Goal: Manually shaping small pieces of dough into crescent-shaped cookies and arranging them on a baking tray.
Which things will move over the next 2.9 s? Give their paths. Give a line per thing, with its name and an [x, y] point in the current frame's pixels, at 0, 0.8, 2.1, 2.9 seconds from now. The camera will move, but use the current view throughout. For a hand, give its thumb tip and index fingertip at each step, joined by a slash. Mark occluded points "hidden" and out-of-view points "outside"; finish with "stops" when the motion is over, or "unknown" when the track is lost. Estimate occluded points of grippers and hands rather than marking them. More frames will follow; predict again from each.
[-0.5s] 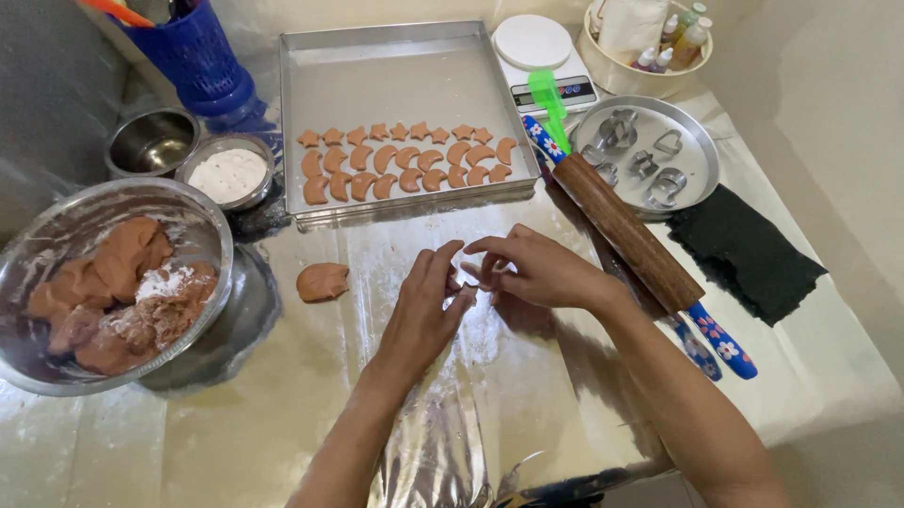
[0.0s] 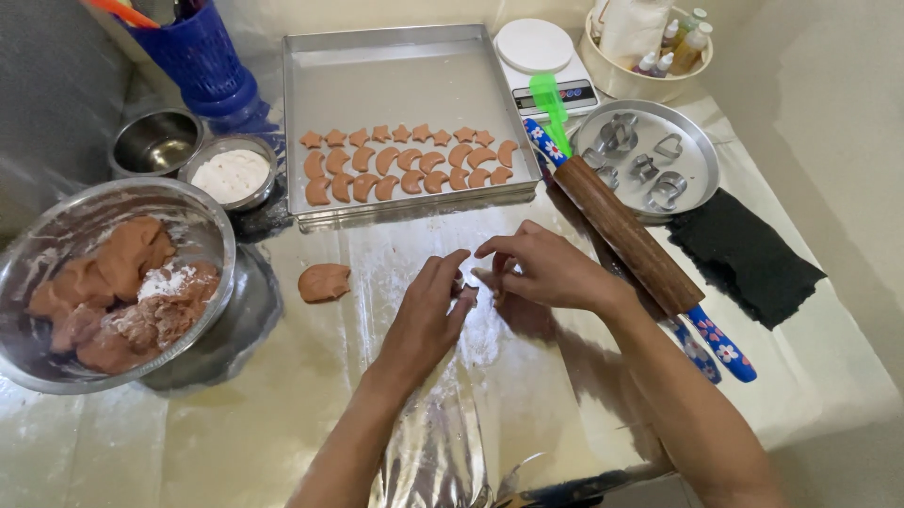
small metal cookie cutter: [460, 285] [463, 284] [467, 270] [485, 259]
left hand: [466, 300]/[468, 252] [462, 305]/[466, 261] [453, 297]/[460, 254] [446, 300]/[458, 257]
right hand: [506, 280]/[476, 263] [474, 302]/[460, 266] [481, 274]/[460, 246] [489, 265]/[477, 246]

